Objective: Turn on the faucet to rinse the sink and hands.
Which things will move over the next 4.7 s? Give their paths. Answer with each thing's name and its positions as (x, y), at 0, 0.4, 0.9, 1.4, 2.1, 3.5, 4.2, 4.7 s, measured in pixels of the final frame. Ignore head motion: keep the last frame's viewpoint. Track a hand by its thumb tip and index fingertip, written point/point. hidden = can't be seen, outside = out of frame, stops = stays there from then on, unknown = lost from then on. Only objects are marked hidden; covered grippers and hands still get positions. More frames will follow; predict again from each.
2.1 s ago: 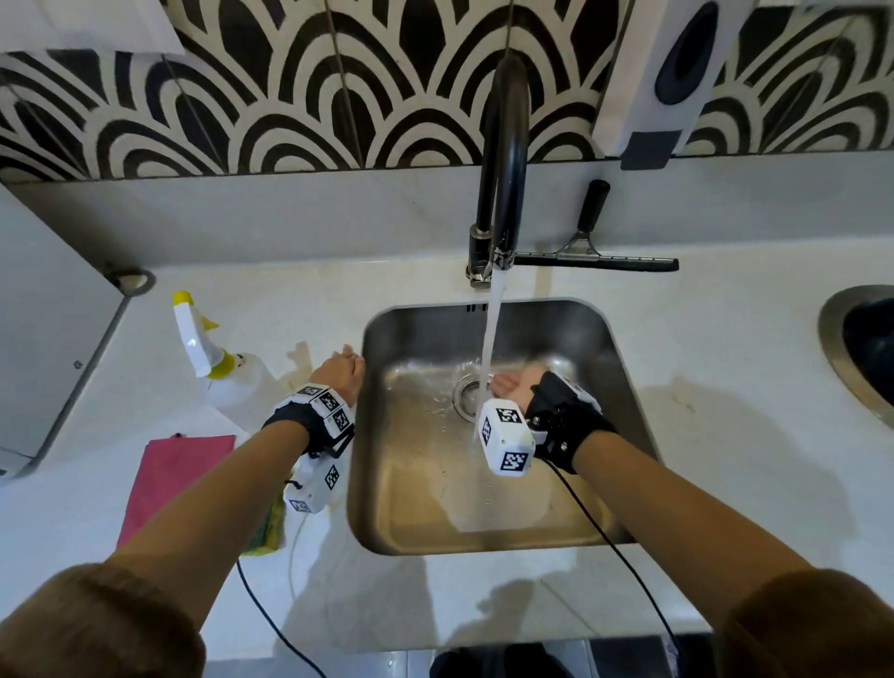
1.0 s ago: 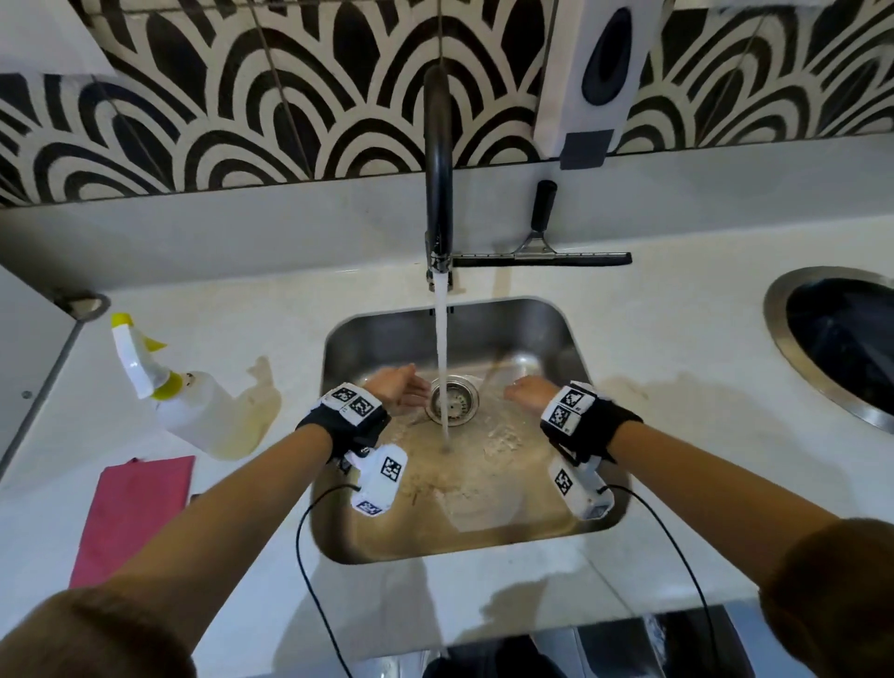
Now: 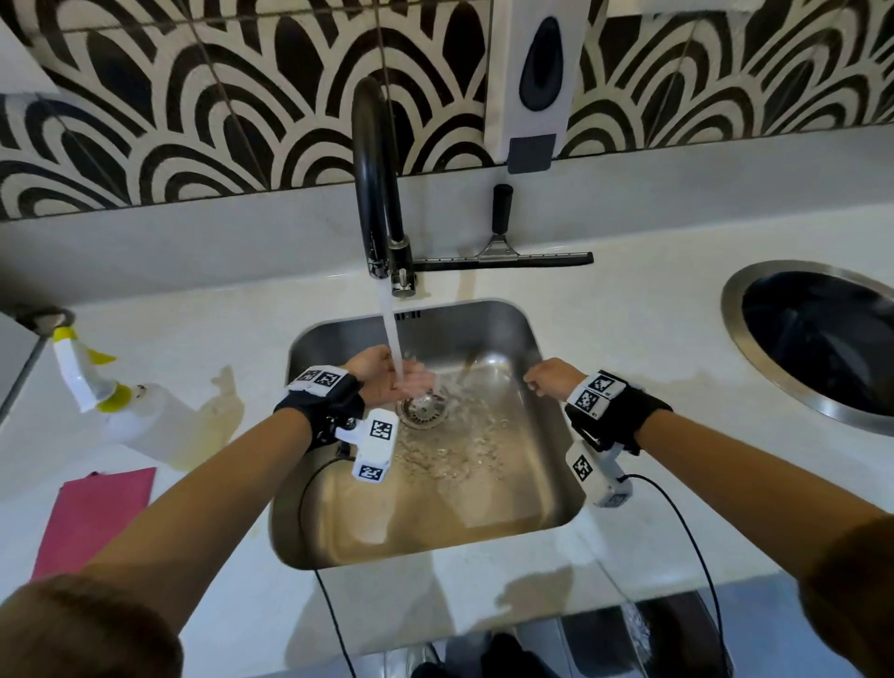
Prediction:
left hand: (399, 355)/(426, 372) (361, 397)/(371, 416) (330, 398)/(334, 416) (367, 373)/(385, 389) (371, 371)/(394, 388) (345, 378)/(355, 393) (351, 390)/(358, 395) (352, 388)/(359, 397)
right hand: (529, 380)/(528, 391) (446, 354)/(430, 374) (396, 392)/(393, 424) (490, 372)/(487, 384) (406, 361)/(408, 366) (406, 359)/(403, 365) (460, 320)/(451, 340) (406, 367)/(394, 373)

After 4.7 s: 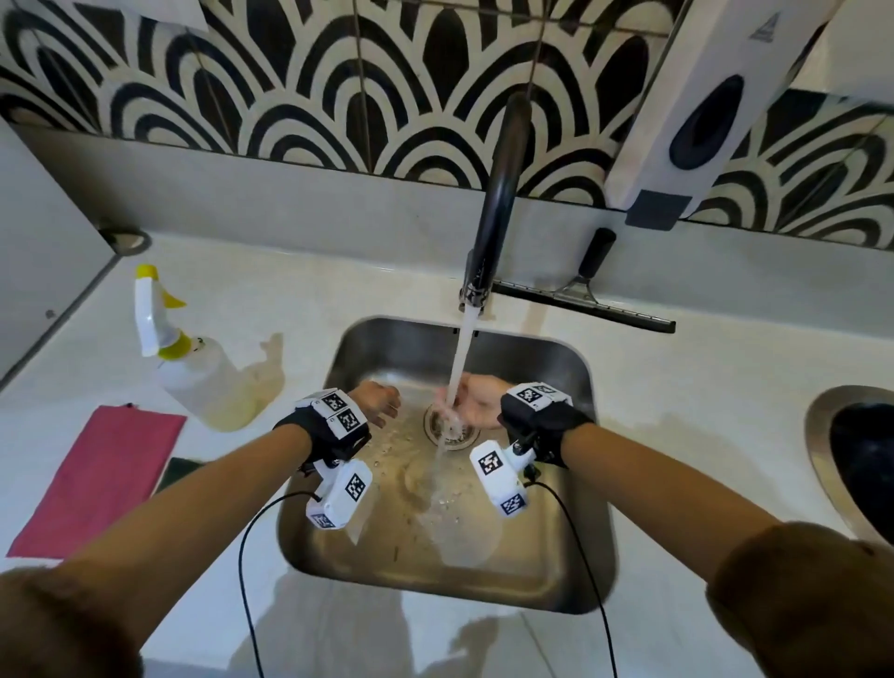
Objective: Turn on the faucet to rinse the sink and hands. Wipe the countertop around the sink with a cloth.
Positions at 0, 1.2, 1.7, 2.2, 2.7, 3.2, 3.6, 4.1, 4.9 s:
red cloth: (101, 478) (101, 478) (101, 478) (101, 478) (101, 478) (101, 478) (101, 478) (113, 454) (21, 523)
left hand: (396, 395)/(401, 407) (387, 375)/(388, 380) (402, 371)/(400, 365) (395, 375)/(396, 373) (377, 440)/(374, 412) (255, 501)/(258, 466) (90, 518)/(86, 489) (85, 492)/(63, 467) outside/(1, 488)
right hand: (455, 390)/(443, 393) (486, 287)/(494, 277) unknown

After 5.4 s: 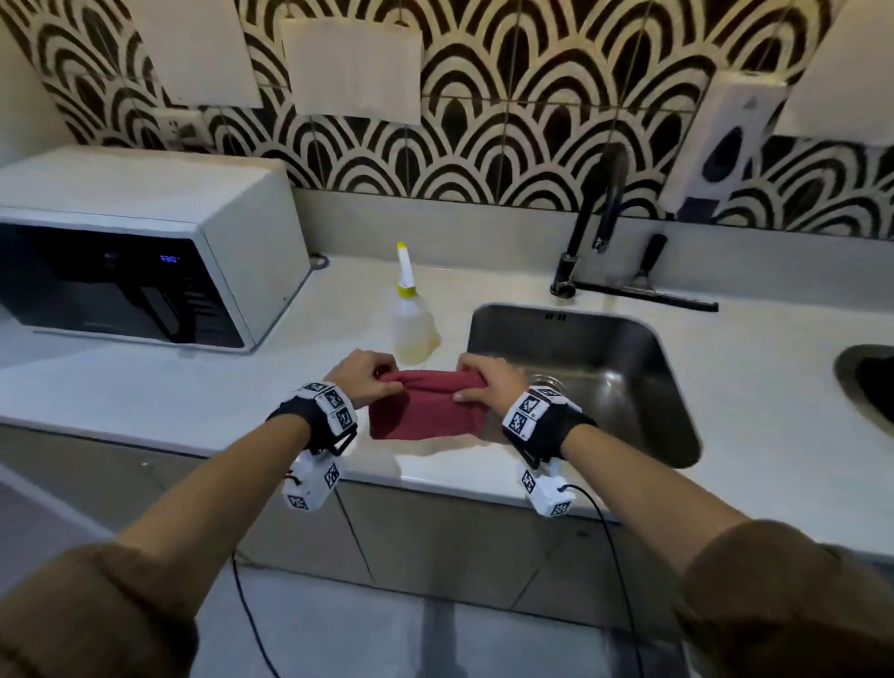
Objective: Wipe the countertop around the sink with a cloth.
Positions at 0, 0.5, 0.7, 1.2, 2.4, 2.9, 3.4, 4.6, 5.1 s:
red cloth: (427, 404) (499, 457) (490, 467) (502, 469) (563, 476) (575, 479) (616, 483) (744, 499) (734, 473)
left hand: (405, 384)/(393, 387) (472, 425)/(464, 409) (455, 449)/(446, 426) (452, 453)/(441, 424) (452, 460)/(441, 427) (516, 473)/(511, 439) (520, 476)/(512, 441) (620, 474)/(606, 436) (686, 483)/(669, 452)
right hand: (450, 398)/(457, 383) (533, 448)/(538, 427) (530, 461)/(541, 431) (451, 474)/(451, 439) (528, 489)/(520, 453) (538, 478)/(534, 446) (583, 483)/(575, 450) (715, 487)/(720, 450) (705, 469)/(714, 437)

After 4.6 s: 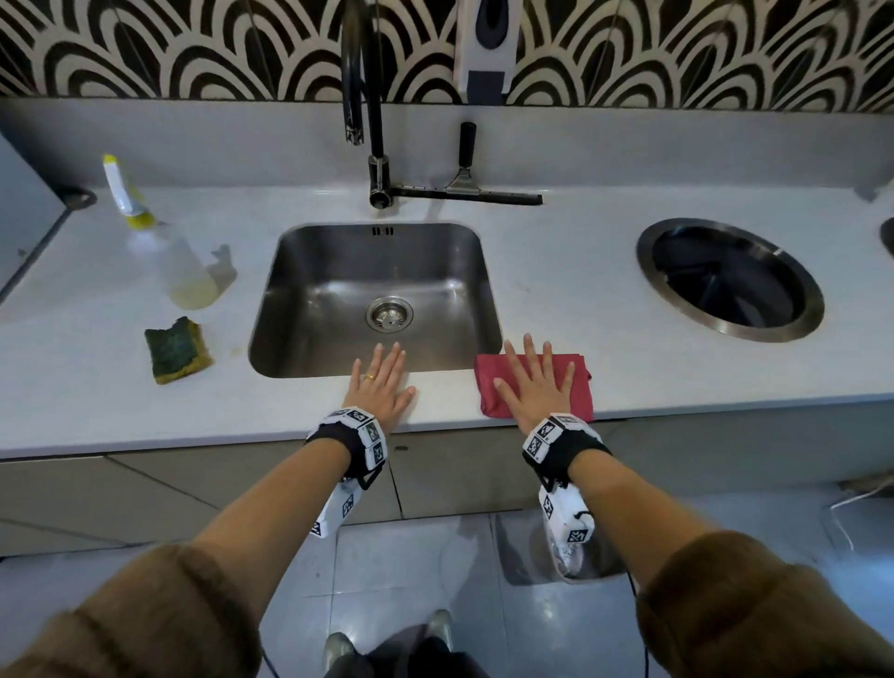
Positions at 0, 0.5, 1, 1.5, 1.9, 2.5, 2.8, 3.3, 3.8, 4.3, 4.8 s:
red cloth: (532, 384) (533, 359) (530, 319) (527, 303) (527, 303) (526, 298) (525, 293) (513, 260) (505, 235) (487, 222) (485, 210)
left hand: (411, 385)/(401, 350) (476, 382)/(470, 354) (474, 349)/(472, 323) (473, 348)/(472, 324) (473, 348)/(475, 327) (451, 300)/(453, 261) (424, 260)/(422, 220) (423, 255)/(422, 218) (418, 249)/(422, 213) (412, 249)/(422, 211) (406, 244)/(417, 205)
right hand: (499, 379)/(506, 343) (501, 364)/(512, 331) (501, 321)/(511, 294) (499, 306)/(510, 278) (497, 308)/(514, 282) (494, 305)/(514, 279) (491, 300)/(514, 274) (486, 259)/(511, 250) (472, 227)/(493, 228) (467, 227)/(473, 206) (473, 209)/(482, 205)

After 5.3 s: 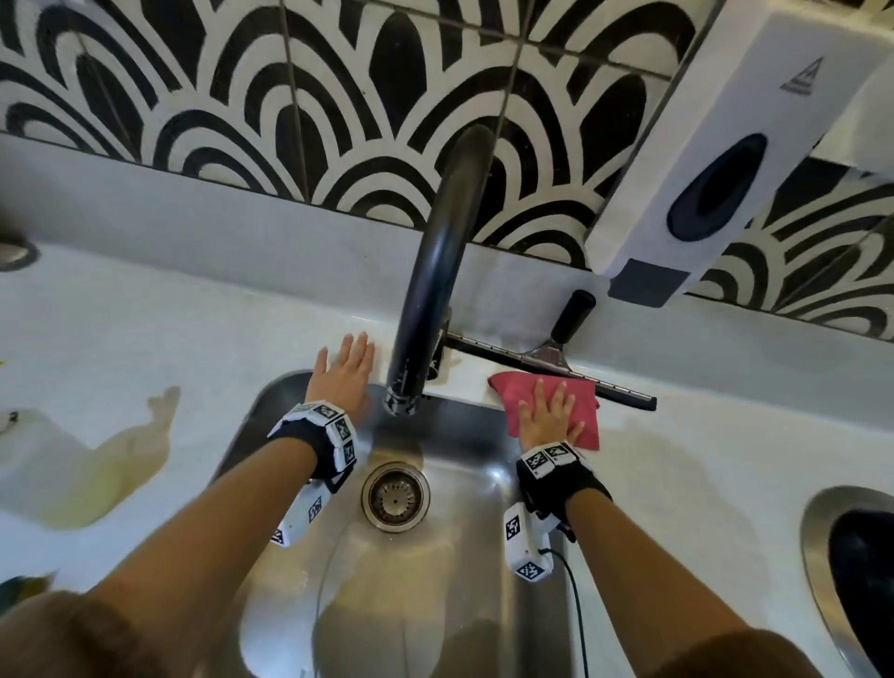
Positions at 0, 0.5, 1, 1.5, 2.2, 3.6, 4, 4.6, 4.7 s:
red cloth: (546, 407) (510, 383) (441, 384) (400, 387) (371, 379) (332, 346) (302, 346) (345, 342) (341, 341)
left hand: (368, 385)/(370, 340) (354, 402)/(370, 349) (356, 400)/(370, 347) (338, 379)/(363, 362) (384, 398)/(385, 358) (339, 348)/(349, 324) (316, 346)/(321, 320) (357, 344)/(367, 320) (353, 344)/(364, 320)
right hand: (525, 400)/(542, 378) (463, 389)/(478, 358) (420, 401)/(448, 364) (376, 390)/(404, 358) (460, 419)/(478, 366) unknown

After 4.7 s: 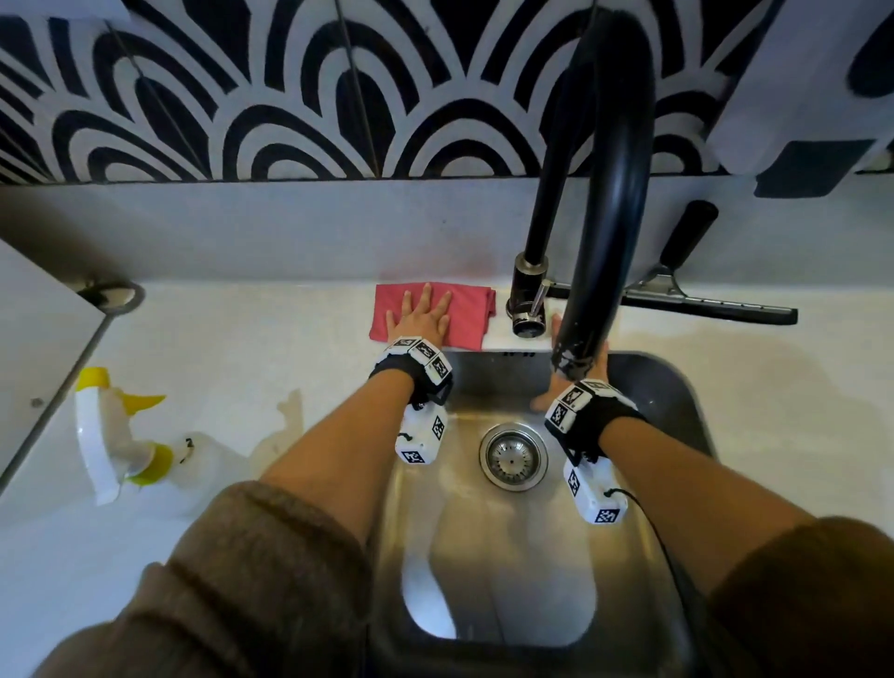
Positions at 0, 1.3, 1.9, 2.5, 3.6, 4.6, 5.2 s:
red cloth: (432, 315) (330, 424) (328, 429) (318, 474) (285, 637) outside outside
spray bottle with white and yellow trigger: (189, 475) (189, 475) (189, 475) (219, 461) (218, 487) (196, 507) (196, 507)
green and yellow sponge: (192, 604) (192, 604) (248, 623) (262, 580) (262, 580) (207, 674) outside
left hand: (445, 315)/(448, 289) (344, 424)/(352, 393) (217, 577)/(230, 548) (199, 520)/(201, 499) (186, 551)/(190, 522) (153, 652)/(178, 618) outside/(188, 633)
right hand: (530, 398)/(561, 313) (381, 421)/(349, 373) (321, 476)/(311, 424) (297, 523)/(289, 468) outside/(268, 629) outside (232, 640)/(246, 616)

